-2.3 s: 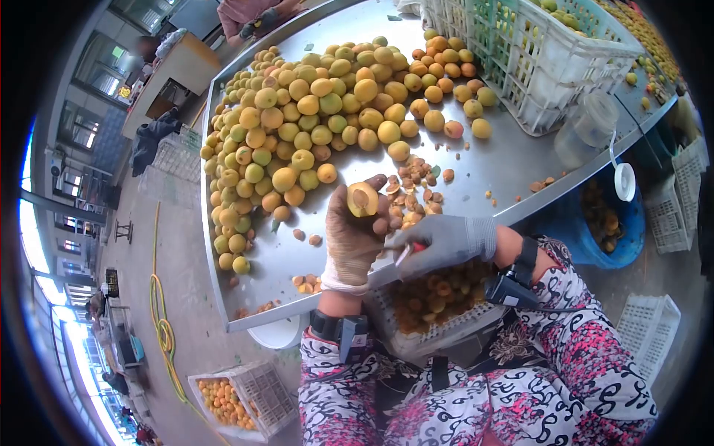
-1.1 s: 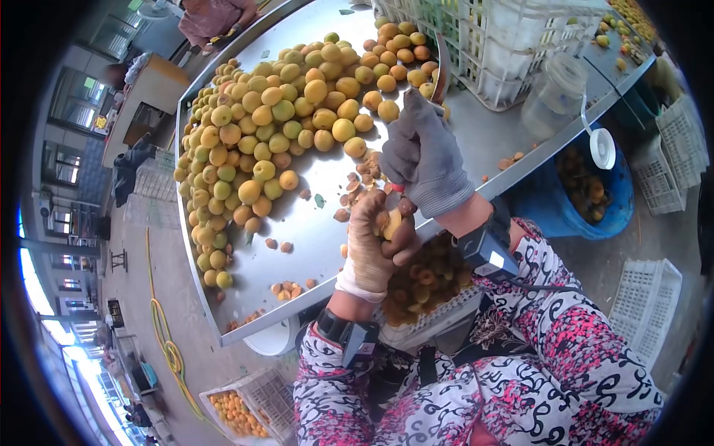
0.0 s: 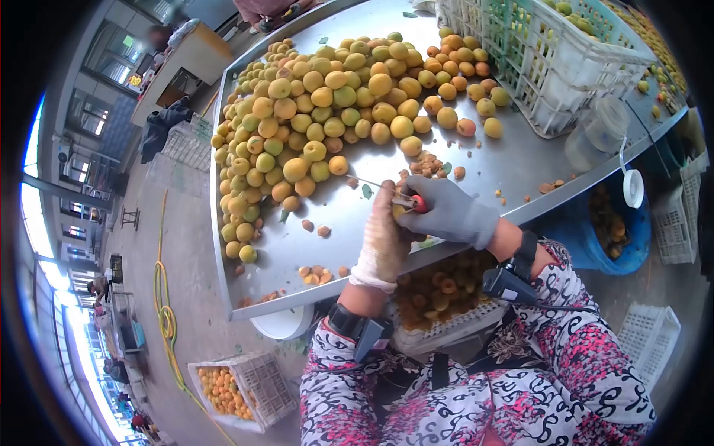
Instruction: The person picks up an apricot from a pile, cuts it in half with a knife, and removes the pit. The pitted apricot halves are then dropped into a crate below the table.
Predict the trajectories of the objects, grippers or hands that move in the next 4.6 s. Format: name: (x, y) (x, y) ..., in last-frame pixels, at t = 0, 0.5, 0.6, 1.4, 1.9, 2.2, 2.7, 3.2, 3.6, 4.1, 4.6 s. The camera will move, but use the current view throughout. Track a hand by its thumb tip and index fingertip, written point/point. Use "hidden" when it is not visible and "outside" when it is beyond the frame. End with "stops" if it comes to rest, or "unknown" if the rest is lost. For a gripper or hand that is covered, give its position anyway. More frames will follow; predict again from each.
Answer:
curved knife with red handle: (393, 194) (419, 152) (420, 146) (410, 167) (428, 157) (413, 181) (402, 199) (399, 190) (409, 184) (405, 187) (397, 190)
orange-yellow apricot: (296, 169) (296, 169) (296, 169) (382, 195) (406, 176) (364, 189) (356, 197) (364, 176) (369, 168) (367, 171) (375, 176)
left hand: (390, 182)/(416, 185) (442, 275)/(450, 247) (397, 230)/(391, 197) (377, 190)/(375, 177) (422, 191)/(402, 153) (372, 196)/(366, 164) (363, 201)/(365, 175) (371, 174)/(372, 154) (381, 173)/(369, 144) (361, 164)/(369, 149) (360, 159)/(383, 159)
right hand: (402, 220)/(406, 203) (410, 176)/(419, 166) (415, 165)/(418, 167) (397, 184)/(402, 187) (427, 155)/(413, 181) (413, 194)/(412, 197) (398, 217)/(406, 214) (393, 210)/(394, 198) (401, 196)/(406, 195) (396, 203)/(405, 203) (391, 201)/(390, 190)

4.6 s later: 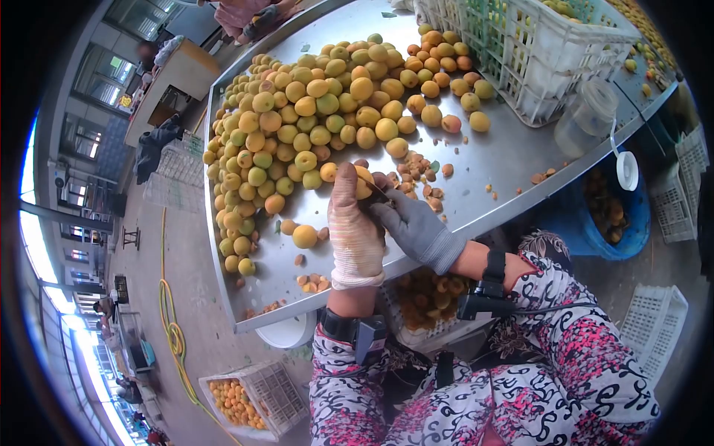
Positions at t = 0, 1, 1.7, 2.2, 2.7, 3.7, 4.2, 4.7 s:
curved knife with red handle: (382, 195) (408, 165) (413, 187) (481, 118) (486, 117) (391, 200) (409, 150) (398, 162)
orange-yellow apricot: (358, 183) (401, 198) (365, 201) (431, 201) (429, 208) (356, 198) (408, 289) hidden
left hand: (341, 168)/(365, 165) (420, 202)/(387, 172) (336, 183)/(384, 183) (411, 184)/(434, 186) (416, 182)/(431, 185) (366, 182)/(374, 180) (435, 294)/(428, 251) (232, 234)/(216, 236)
right hand: (376, 206)/(376, 195) (391, 196)/(389, 192) (400, 209)/(399, 203) (448, 106)/(447, 132) (463, 101)/(463, 136) (379, 216)/(382, 203) (398, 169)/(402, 164) (388, 178)/(389, 175)

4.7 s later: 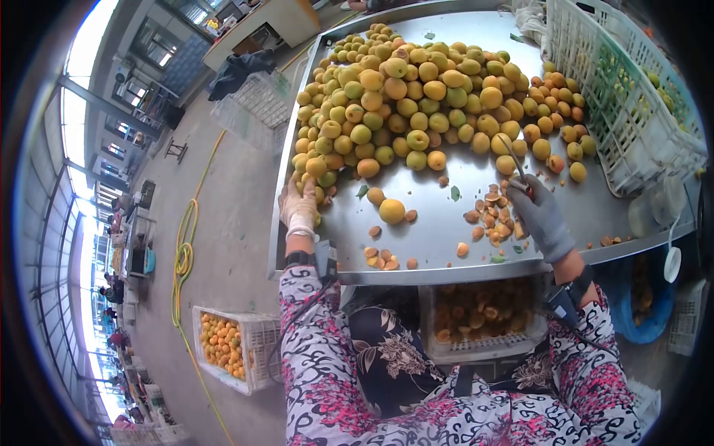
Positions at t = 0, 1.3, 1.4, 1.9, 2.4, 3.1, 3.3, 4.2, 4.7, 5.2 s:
curved knife with red handle: (523, 178) (508, 189) (513, 187) (519, 181) (523, 182) (514, 203) (510, 207) (519, 188) (516, 191) (512, 197)
yellow-green apricot: hidden hidden hidden (410, 252) (482, 207) (491, 184) (485, 185) (490, 155) (498, 167) (505, 170)
left hand: (314, 179)/(291, 175) (381, 173)/(359, 165) (382, 176)/(362, 167) (410, 253)/(396, 227) (481, 224)/(482, 185) (493, 187)/(498, 162) (488, 186)/(489, 162) (486, 150)/(497, 148) (492, 157)/(501, 155) (511, 166)/(507, 165)
right hand: (512, 188)/(509, 186) (496, 204)/(497, 202) (502, 203)/(503, 202) (510, 196)/(513, 193) (517, 199)/(508, 194) (515, 216)/(506, 212) (506, 217)/(501, 214) (518, 197)/(508, 191) (511, 200)/(506, 199) (507, 206)/(504, 199)

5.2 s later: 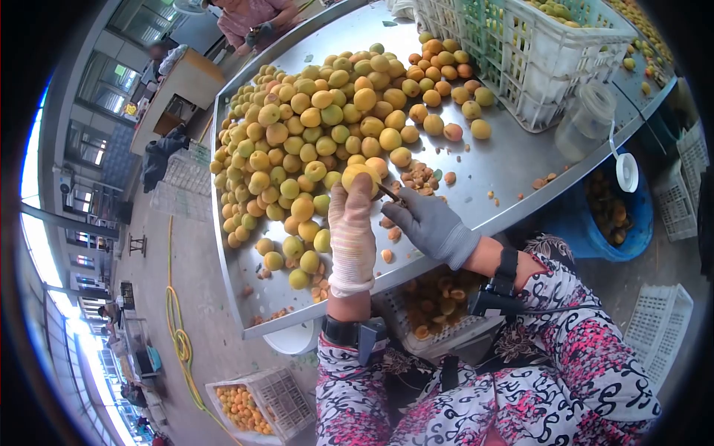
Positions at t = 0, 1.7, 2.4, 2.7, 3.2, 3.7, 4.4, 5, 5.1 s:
curved knife with red handle: (393, 196) (413, 168) (414, 165) (415, 159) (415, 177) (408, 166) (386, 205) stops
yellow-green apricot: (360, 181) (357, 206) (402, 196) (398, 181) (403, 206) (392, 198) (346, 193) stops
left hand: (357, 178)/(367, 172) (370, 206)/(350, 182) (415, 201)/(389, 172) (408, 187)/(395, 170) (408, 208)/(391, 185) (400, 204)/(382, 176) (328, 193)/(340, 174) stops
right hand: (386, 209)/(390, 200) (400, 187)/(402, 200) (398, 170)/(396, 180) (400, 162)/(402, 173) (400, 178)/(391, 194) (403, 172)/(399, 197) (382, 219)/(384, 211) (384, 220)/(389, 216) (384, 222)/(390, 216)

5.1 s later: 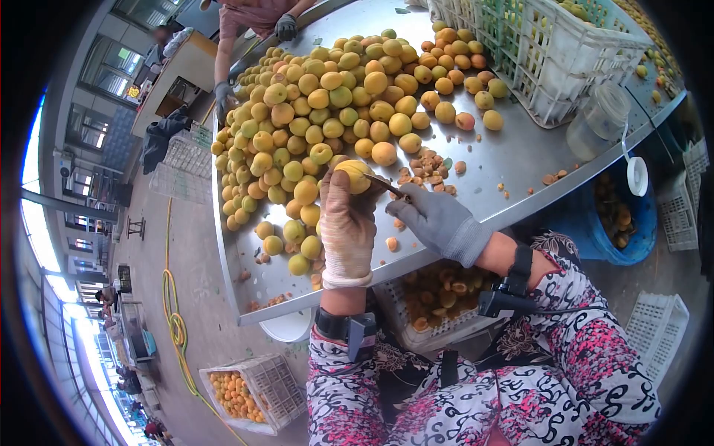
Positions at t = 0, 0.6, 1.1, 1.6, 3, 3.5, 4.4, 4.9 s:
curved knife with red handle: (397, 192) (396, 199) (391, 199) (392, 200) (401, 166) (406, 171) (417, 168) (443, 159)
yellow-green apricot: (353, 176) (352, 182) (347, 186) (350, 189) (376, 192) (382, 196) (397, 194) (375, 168)
left hand: (334, 175)/(346, 160) (358, 174)/(358, 170) (354, 181)/(349, 169) (357, 185)/(349, 167) (394, 211)/(361, 162) (395, 219)/(367, 171) (409, 205)/(385, 170) (366, 161)/(369, 149)
right hand: (393, 208)/(399, 202) (392, 212)/(394, 210) (389, 216)/(396, 215) (391, 215)/(397, 216) (373, 197)/(382, 168) (380, 203)/(382, 171) (400, 184)/(390, 172) (419, 163)/(405, 155)

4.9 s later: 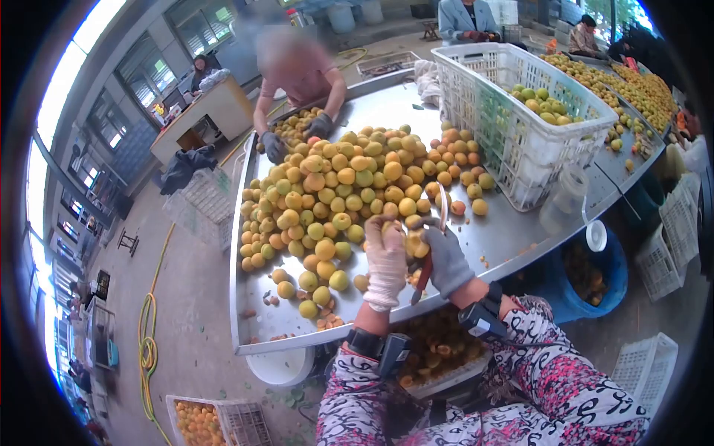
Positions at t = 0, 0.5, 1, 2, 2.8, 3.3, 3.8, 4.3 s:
curved knife with red handle: (441, 229) (430, 242) (459, 206) (490, 200) (477, 205) (450, 223) (419, 235) (427, 223)
yellow-green apricot: (394, 232) (375, 246) (392, 261) (426, 264) (428, 276) (419, 269) (396, 256) hidden
left hand: (389, 226)/(390, 218) (355, 231)/(385, 227) (377, 246)/(403, 239) (417, 241)/(430, 240) (424, 252)/(436, 257) (411, 247)/(422, 250) (386, 240)/(399, 240) (434, 305)/(438, 288)
right hand: (424, 230)/(415, 225) (419, 260)/(404, 257) (439, 212)/(428, 216) (470, 180)/(469, 211) (468, 187)/(467, 218) (420, 225)/(425, 229) (407, 246)/(411, 249) (416, 239)/(425, 232)

